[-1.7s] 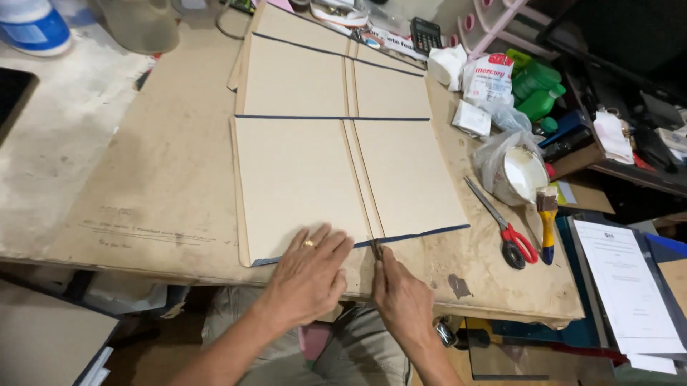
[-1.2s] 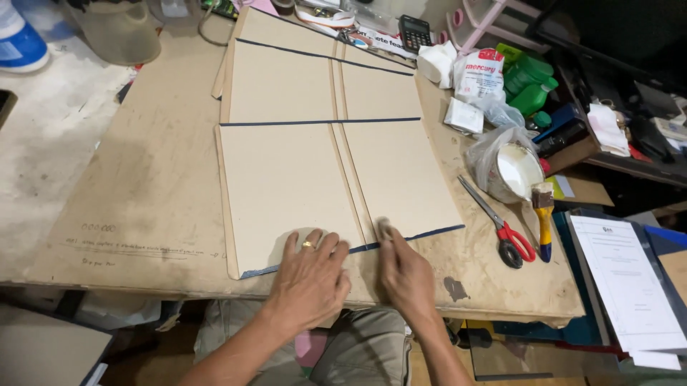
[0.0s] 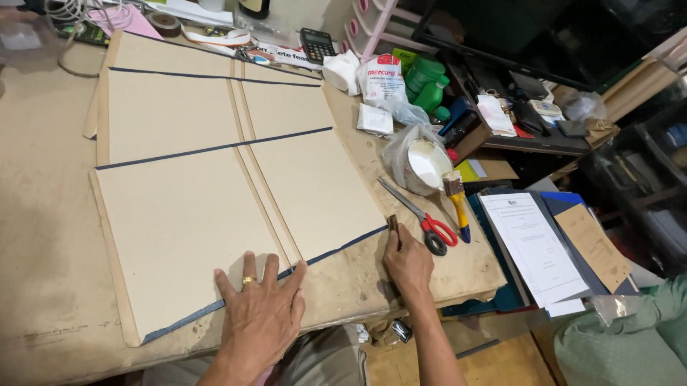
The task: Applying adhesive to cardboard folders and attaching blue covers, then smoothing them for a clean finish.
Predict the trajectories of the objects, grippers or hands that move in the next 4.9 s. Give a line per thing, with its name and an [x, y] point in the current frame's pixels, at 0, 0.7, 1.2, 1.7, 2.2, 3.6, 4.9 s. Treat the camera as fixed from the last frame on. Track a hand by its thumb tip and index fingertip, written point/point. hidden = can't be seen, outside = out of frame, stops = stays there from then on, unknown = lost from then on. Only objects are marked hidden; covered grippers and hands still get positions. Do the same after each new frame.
stack of blue-edged cardboard covers: [234, 177] [234, 177] [234, 177] [234, 177] [234, 177] [234, 120] [273, 170]
flat wooden folding tool: [394, 229] [355, 242] [350, 243] [302, 279] [302, 266] [421, 252] [421, 252]
left hand: [300, 298]/[300, 263] [301, 296]/[301, 263] [298, 300]/[295, 264] [287, 299]/[290, 270] [284, 299]/[282, 270] [135, 164]/[75, 122] [123, 175]/[70, 127]
right hand: [395, 234]/[395, 237] [357, 252]/[355, 232] [346, 253]/[344, 253] [305, 287]/[302, 274] [309, 277]/[306, 255] [331, 184]/[338, 171] [362, 169]/[373, 156]

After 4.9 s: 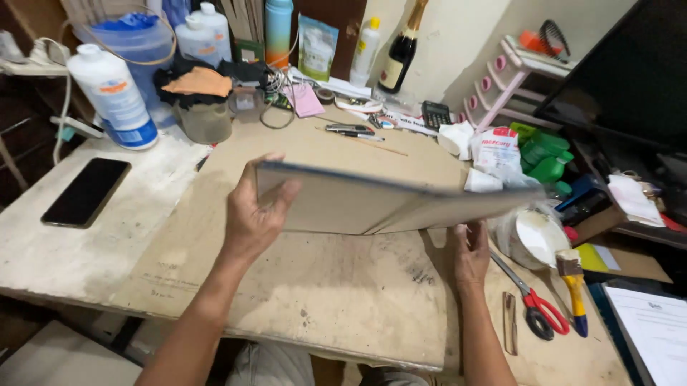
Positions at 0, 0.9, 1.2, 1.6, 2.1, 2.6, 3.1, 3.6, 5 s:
stack of blue-edged cardboard covers: [386, 206] [362, 279] [369, 289] [370, 292] [368, 287] [367, 283] [370, 286] [367, 283] [368, 279]
left hand: [298, 189]/[280, 157] [304, 367]/[289, 351] outside/[275, 363] [283, 383]/[288, 363] [290, 378]/[288, 358] [287, 383]/[285, 362] [288, 376]/[288, 358] [285, 380]/[285, 364] [290, 366]/[289, 352]
right hand: [459, 225]/[471, 215] [455, 313]/[452, 305] outside outside outside outside outside outside [453, 380]/[458, 371]

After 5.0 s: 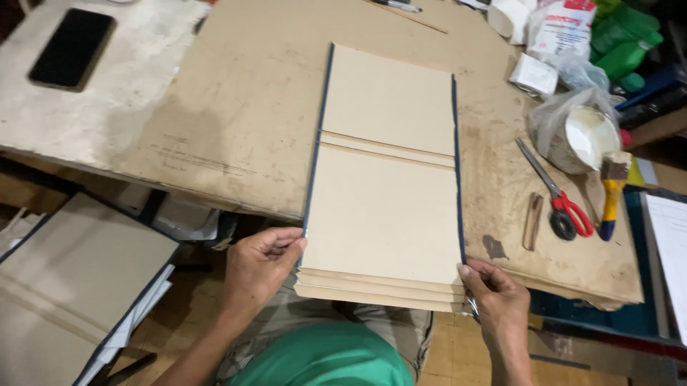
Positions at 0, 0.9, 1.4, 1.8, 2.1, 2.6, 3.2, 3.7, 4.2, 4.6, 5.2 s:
stack of blue-edged cardboard covers: [386, 166] [382, 165] [392, 151] [401, 121] [401, 123] stops
yellow and blue handled brush: [612, 195] [612, 195] [612, 195] [612, 195] [612, 195] [612, 195] [612, 195] [612, 195] [674, 166] [642, 128] [676, 163]
left hand: [302, 243]/[302, 232] [299, 245]/[294, 232] [309, 209]/[304, 185] [325, 179]/[318, 154] [323, 181]/[315, 158] [322, 184]/[322, 163] [325, 186]/[318, 165] [332, 191]/[348, 191] [402, 183]/[377, 139] [401, 193]/[376, 139] [403, 192]/[375, 139]
right hand: [461, 268]/[467, 261] [458, 269]/[461, 266] [462, 253]/[464, 240] [464, 218]/[468, 212] [457, 224]/[465, 217] [463, 226]/[466, 224] [460, 227]/[464, 223] [585, 192]/[573, 185] [674, 161]/[665, 165] [624, 127]/[634, 137] [662, 155]/[666, 163]

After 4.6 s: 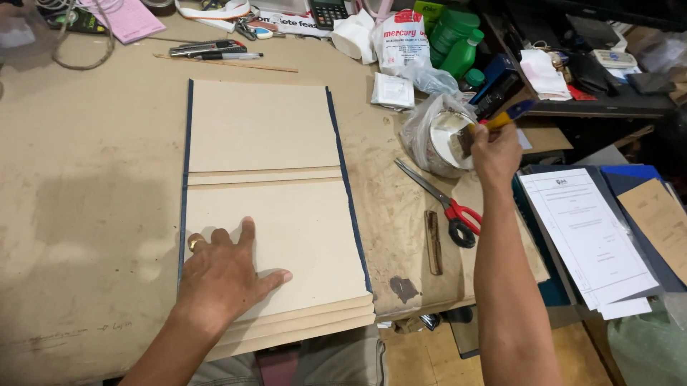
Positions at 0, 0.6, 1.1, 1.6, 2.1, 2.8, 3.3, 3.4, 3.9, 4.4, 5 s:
yellow and blue handled brush: [494, 123] [530, 151] [536, 203] [309, 377] [371, 343] [430, 332] [339, 346] [269, 364] [383, 330] [410, 342] outside
left hand: [289, 273]/[245, 219] [290, 272]/[244, 220] [285, 274]/[245, 225] [272, 291]/[244, 247] [271, 293]/[247, 237] [267, 297]/[244, 240] [267, 296]/[248, 215] [267, 296]/[248, 225] [257, 298]/[244, 218] [251, 296]/[241, 211] [250, 299]/[241, 218]
right hand: [480, 126]/[492, 131] [517, 147]/[523, 151] [523, 199]/[530, 202] [294, 378]/[301, 355] [354, 342]/[367, 330] [399, 329]/[411, 317] [328, 346]/[336, 334] [262, 367]/[266, 353] [383, 334]/[383, 310] [387, 338]/[397, 330] outside

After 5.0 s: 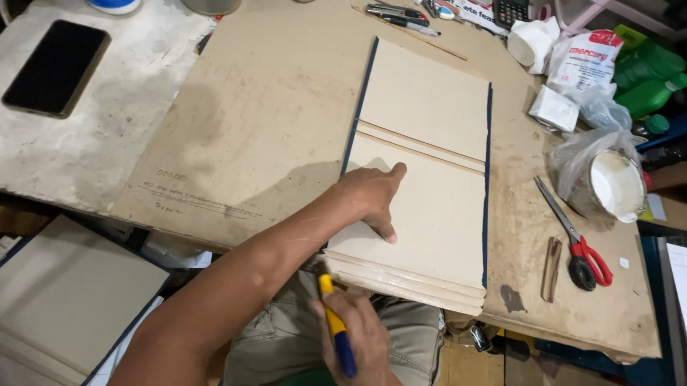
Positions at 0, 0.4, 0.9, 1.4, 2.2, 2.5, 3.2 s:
yellow and blue handled brush: [333, 313] [365, 323] [453, 312] [373, 277] [491, 324] [547, 333] [502, 340]
left hand: [391, 246]/[397, 174] [391, 246]/[399, 173] [391, 245]/[398, 172] [391, 244]/[397, 172] [392, 247]/[393, 181] stops
right hand: [314, 312]/[330, 298] [353, 323]/[361, 304] [432, 303]/[437, 299] [352, 275]/[357, 265] [468, 319]/[471, 309] [529, 317]/[526, 314] [491, 342]/[494, 330]

